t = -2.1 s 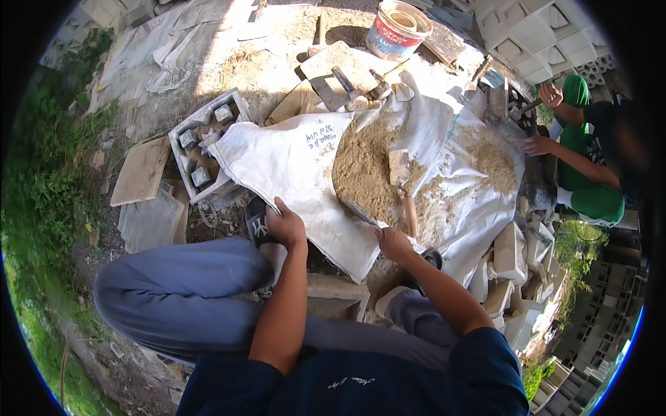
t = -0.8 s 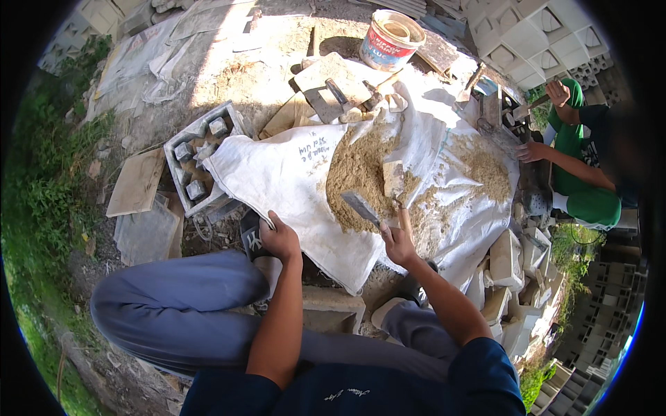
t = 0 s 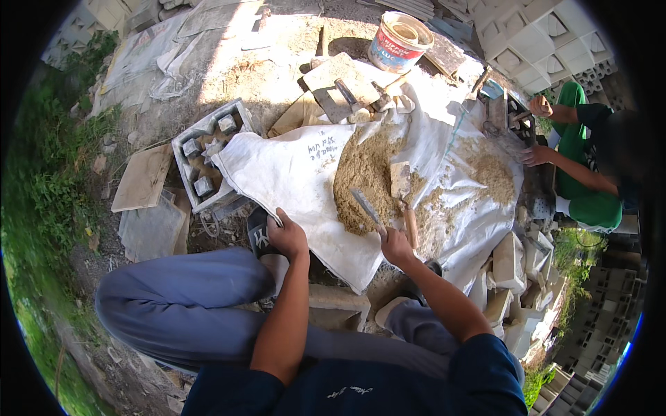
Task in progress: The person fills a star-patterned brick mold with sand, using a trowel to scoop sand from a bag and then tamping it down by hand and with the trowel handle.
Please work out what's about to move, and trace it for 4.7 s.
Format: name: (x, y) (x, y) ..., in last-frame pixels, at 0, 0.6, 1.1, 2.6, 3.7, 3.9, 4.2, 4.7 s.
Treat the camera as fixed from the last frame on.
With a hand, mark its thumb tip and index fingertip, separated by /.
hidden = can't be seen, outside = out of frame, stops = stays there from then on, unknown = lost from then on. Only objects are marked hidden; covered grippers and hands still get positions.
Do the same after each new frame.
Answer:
flat metal tamper with long handle: (374, 215) (369, 181) (366, 168) (423, 186) (422, 192) stops
trowel with wooden handle: (404, 201) (404, 201) (404, 201) (404, 201) (388, 204) (395, 199) (411, 160) (403, 173)
white woven sack with handwriting: (310, 192) (303, 188) (308, 187) (309, 186) (340, 180) (328, 180) (318, 179) (312, 183)
left hand: (279, 209)/(281, 217) (269, 207)/(269, 211) (270, 207)/(267, 210) (280, 199)/(274, 196) (331, 168)/(318, 166) (315, 173)/(298, 171) (284, 178)/(275, 176) (276, 185)/(270, 190)
right hand: (379, 229)/(386, 235) (372, 190)/(373, 212) (371, 176)/(363, 202) (428, 198)/(435, 195) (369, 215)/(372, 209) (379, 215)/(378, 206) (406, 187)/(404, 169) (401, 198)/(400, 186)

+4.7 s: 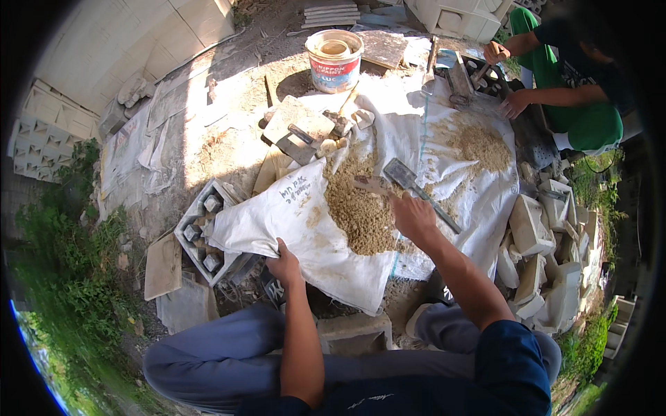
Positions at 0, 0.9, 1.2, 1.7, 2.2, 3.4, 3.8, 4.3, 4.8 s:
trowel with wooden handle: (383, 189) (369, 218) (387, 171) (371, 201) (375, 235) (367, 234) (383, 221) (400, 203) (386, 211)
white woven sack with handwriting: (310, 224) (313, 224) (309, 223) (310, 229) (312, 228) (314, 213) (313, 220) (317, 221) (329, 216)
left hand: (278, 237)/(276, 242) (282, 242)/(281, 248) (283, 242)/(281, 245) (283, 243)/(282, 246) (285, 244)/(285, 246) (329, 229)/(324, 224) (320, 249)/(312, 250) (288, 245)/(254, 266) (340, 261)/(338, 258)
right hand: (396, 210)/(393, 197) (388, 226)/(390, 228) (403, 188)/(405, 188) (390, 222)/(385, 208) (397, 248)/(390, 235) (363, 236)/(366, 238) (388, 228)/(391, 233) (408, 207)/(404, 205) (395, 213)/(391, 210)

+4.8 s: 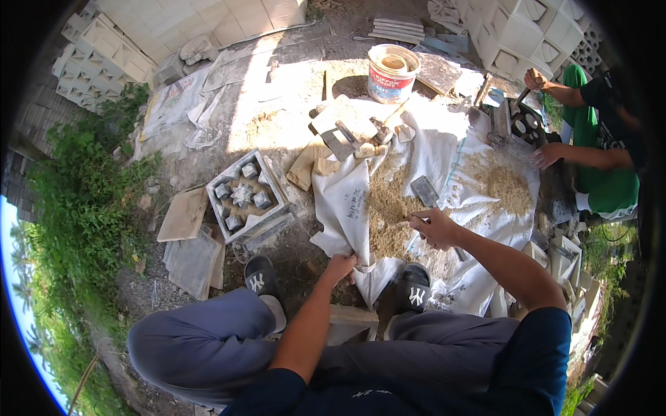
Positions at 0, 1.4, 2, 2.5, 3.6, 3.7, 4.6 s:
trowel with wooden handle: (404, 217) (266, 166) (254, 181) (250, 194) (262, 189) (271, 185) (412, 210)
white woven sack with handwriting: (352, 213) (368, 197) (368, 197) (368, 197) (368, 197) (368, 197) (346, 211)
left hand: (350, 256)/(349, 253) (222, 221)/(219, 217) (217, 209)/(220, 206) (220, 212)/(225, 206) (223, 221)/(227, 216) (225, 222)/(228, 219) (326, 218)/(324, 215)
right hand: (412, 223)/(409, 221) (269, 174)/(277, 172) (258, 192)/(265, 181) (256, 206)/(261, 194) (294, 217)/(277, 197) (299, 215)/(284, 194) (408, 225)/(413, 220)

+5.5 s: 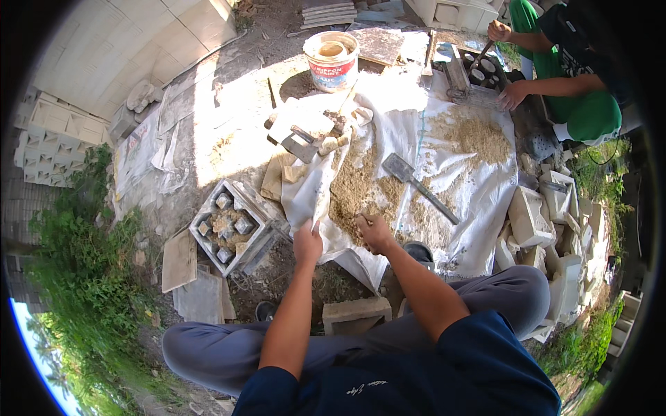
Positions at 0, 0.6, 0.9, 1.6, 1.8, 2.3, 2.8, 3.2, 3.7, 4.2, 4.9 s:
trowel with wooden handle: (359, 216) (346, 193) (266, 207) (255, 232) (256, 229) (239, 193) (247, 179) (374, 183) (382, 200) (374, 230) (354, 218)
left hand: (317, 222)/(315, 219) (254, 201)/(258, 196) (168, 204)/(182, 210) (182, 223)/(199, 232) (175, 220)/(196, 234) (176, 217)/(199, 231) (186, 208)/(207, 224) (222, 198)/(231, 212) (314, 221)/(293, 226) (316, 236)/(312, 236) (313, 225)/(307, 226)
right hand: (357, 220)/(358, 220) (352, 203)/(353, 194) (276, 215)/(279, 206) (263, 245)/(268, 230) (263, 240)/(269, 226) (250, 217)/(250, 195) (269, 215)/(261, 190) (377, 212)/(379, 189) (386, 226)/(392, 209) (369, 253)/(375, 240) (355, 224)/(358, 216)

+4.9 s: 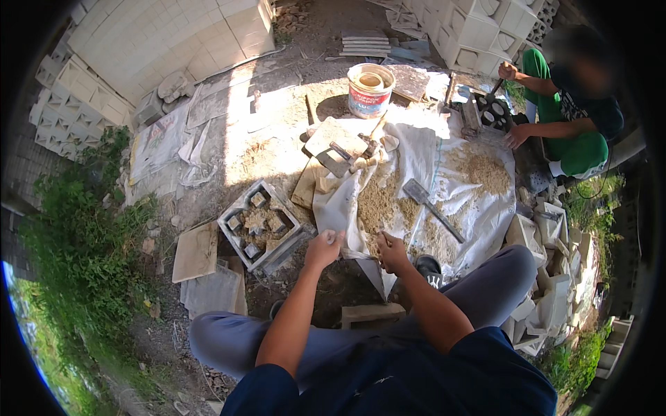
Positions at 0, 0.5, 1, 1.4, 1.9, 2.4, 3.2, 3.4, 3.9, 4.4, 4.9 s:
trowel with wooden handle: (379, 231) (329, 206) (268, 227) (263, 221) (264, 223) (269, 237) (419, 205) (404, 215) (372, 222) (390, 208) (296, 232)
left hand: (345, 231)/(336, 233) (220, 206)/(219, 217) (211, 233)/(222, 225) (219, 232)/(230, 224) (218, 235)/(230, 223) (226, 244)/(235, 233) (326, 220)/(325, 202) (361, 244)/(362, 230) (342, 245)/(342, 232) (268, 229)/(258, 216) (224, 268)/(235, 264)
right hand: (380, 235)/(381, 229) (330, 222)/(330, 213) (266, 242)/(268, 228) (262, 238)/(262, 220) (262, 251)/(260, 230) (276, 269)/(270, 248) (413, 232)/(420, 213) (405, 236)/(410, 221) (370, 232)/(377, 222) (387, 218)/(387, 212) (300, 250)/(298, 232)

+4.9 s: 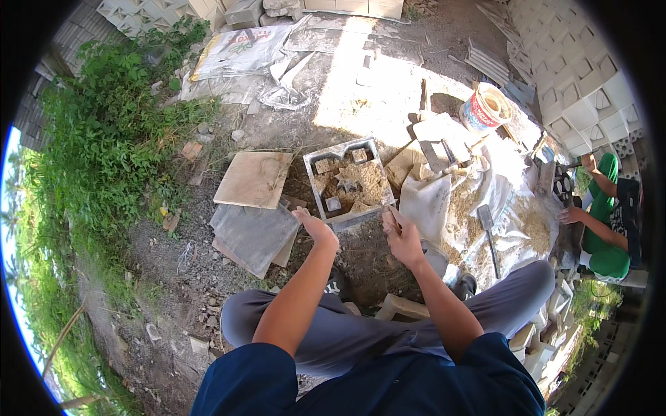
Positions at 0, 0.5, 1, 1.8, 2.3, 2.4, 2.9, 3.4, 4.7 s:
flat metal tamper with long handle: (490, 237) (490, 237) (490, 237) (490, 237) (490, 237) (490, 237) (488, 236) (478, 242) (475, 231)
trowel with wooden handle: (381, 205) (316, 197) (305, 191) (483, 193) (516, 240) stops
left hand: (289, 211)/(294, 209) (293, 209)/(312, 207) unknown
right hand: (387, 226)/(389, 208) (368, 237)/(364, 213) (366, 236)/(360, 212) (457, 222)/(464, 206) (456, 243)/(463, 239) (464, 247)/(470, 243) (483, 250)/(490, 242) (471, 250)/(472, 251) (471, 226)/(467, 241)

